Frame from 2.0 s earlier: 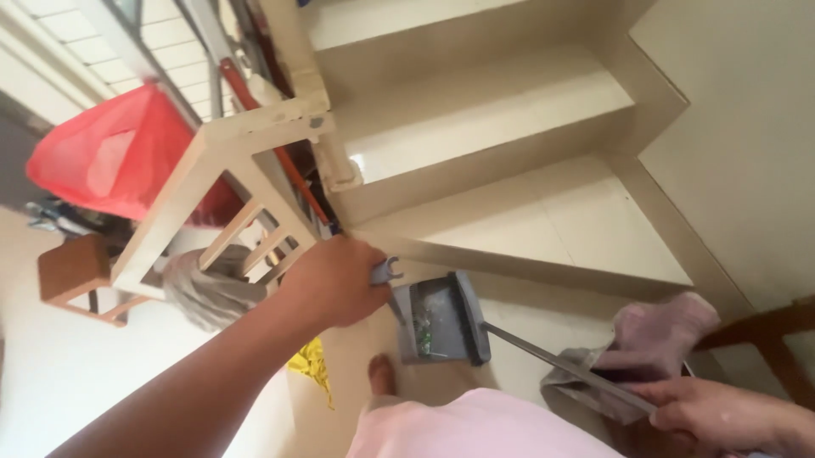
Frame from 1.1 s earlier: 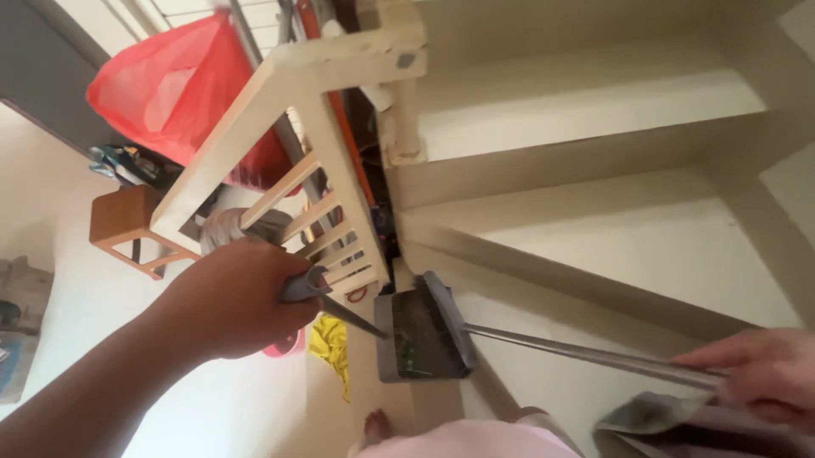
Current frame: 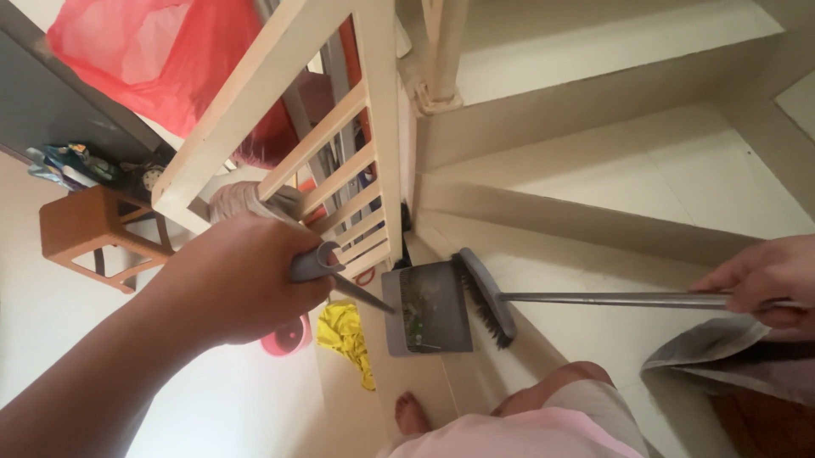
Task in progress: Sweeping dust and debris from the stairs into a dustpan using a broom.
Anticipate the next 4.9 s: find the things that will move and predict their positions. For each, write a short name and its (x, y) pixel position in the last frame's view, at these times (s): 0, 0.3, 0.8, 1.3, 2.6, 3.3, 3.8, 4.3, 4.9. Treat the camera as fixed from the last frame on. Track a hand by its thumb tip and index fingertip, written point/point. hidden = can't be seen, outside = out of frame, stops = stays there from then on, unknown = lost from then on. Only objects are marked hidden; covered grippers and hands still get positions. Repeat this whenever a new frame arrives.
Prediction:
gray long-handled dustpan: (425, 308) (416, 320) (393, 326) (373, 357) (340, 370) (362, 361) (399, 353) (450, 379) (485, 428)
gray broom with metal handle: (614, 299) (613, 298) (606, 303) (582, 304) (498, 324) (497, 361) (537, 440) outside outside
left hand: (328, 288)/(314, 278) (316, 306)/(313, 301) (317, 314)/(307, 311) (292, 337)/(283, 333) (238, 372)/(240, 362) (266, 350)/(265, 341) (317, 327)/(310, 317) (384, 335)/(383, 314) (415, 368)/(413, 348)
right hand: (740, 311)/(701, 309) (730, 305)/(698, 300) (713, 316)/(690, 309) (661, 316)/(645, 306) (529, 339)/(522, 336) (521, 373)/(538, 386) outside outside outside

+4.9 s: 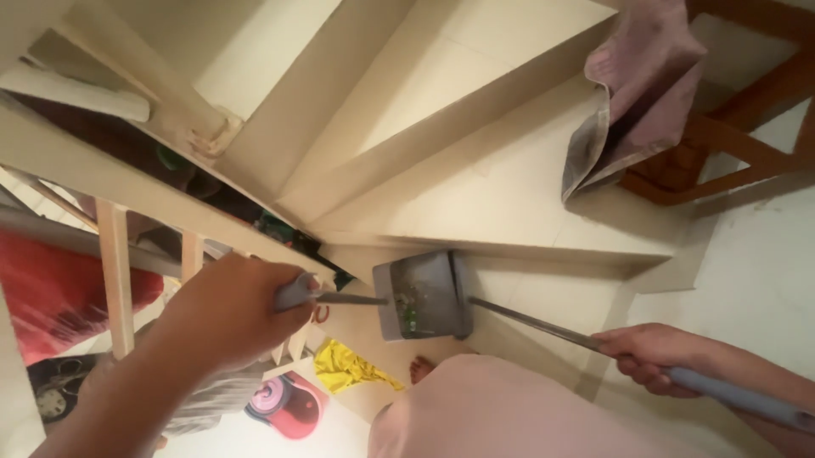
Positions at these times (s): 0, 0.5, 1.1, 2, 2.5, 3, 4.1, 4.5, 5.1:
gray long-handled dustpan: (415, 296) (428, 286) (543, 281) (598, 298) (594, 296) (591, 299) (584, 305) (580, 308) (585, 303)
gray broom with metal handle: (554, 329) (596, 334) (677, 391) (641, 332) (608, 365) (664, 377) (639, 425) (601, 411) (672, 390)
left hand: (318, 310)/(311, 299) (328, 292)/(320, 280) (471, 262)/(464, 248) (560, 266)/(536, 255) (569, 257)/(549, 244) (569, 257)/(551, 245) (569, 259)/(557, 249) stops
right hand: (607, 348)/(594, 350) (643, 345)/(659, 358) (718, 425)/(744, 449) (634, 380)/(635, 379) (623, 427)/(622, 417) (674, 423)/(667, 423) outside (607, 454)/(606, 448) (675, 439)/(671, 437)

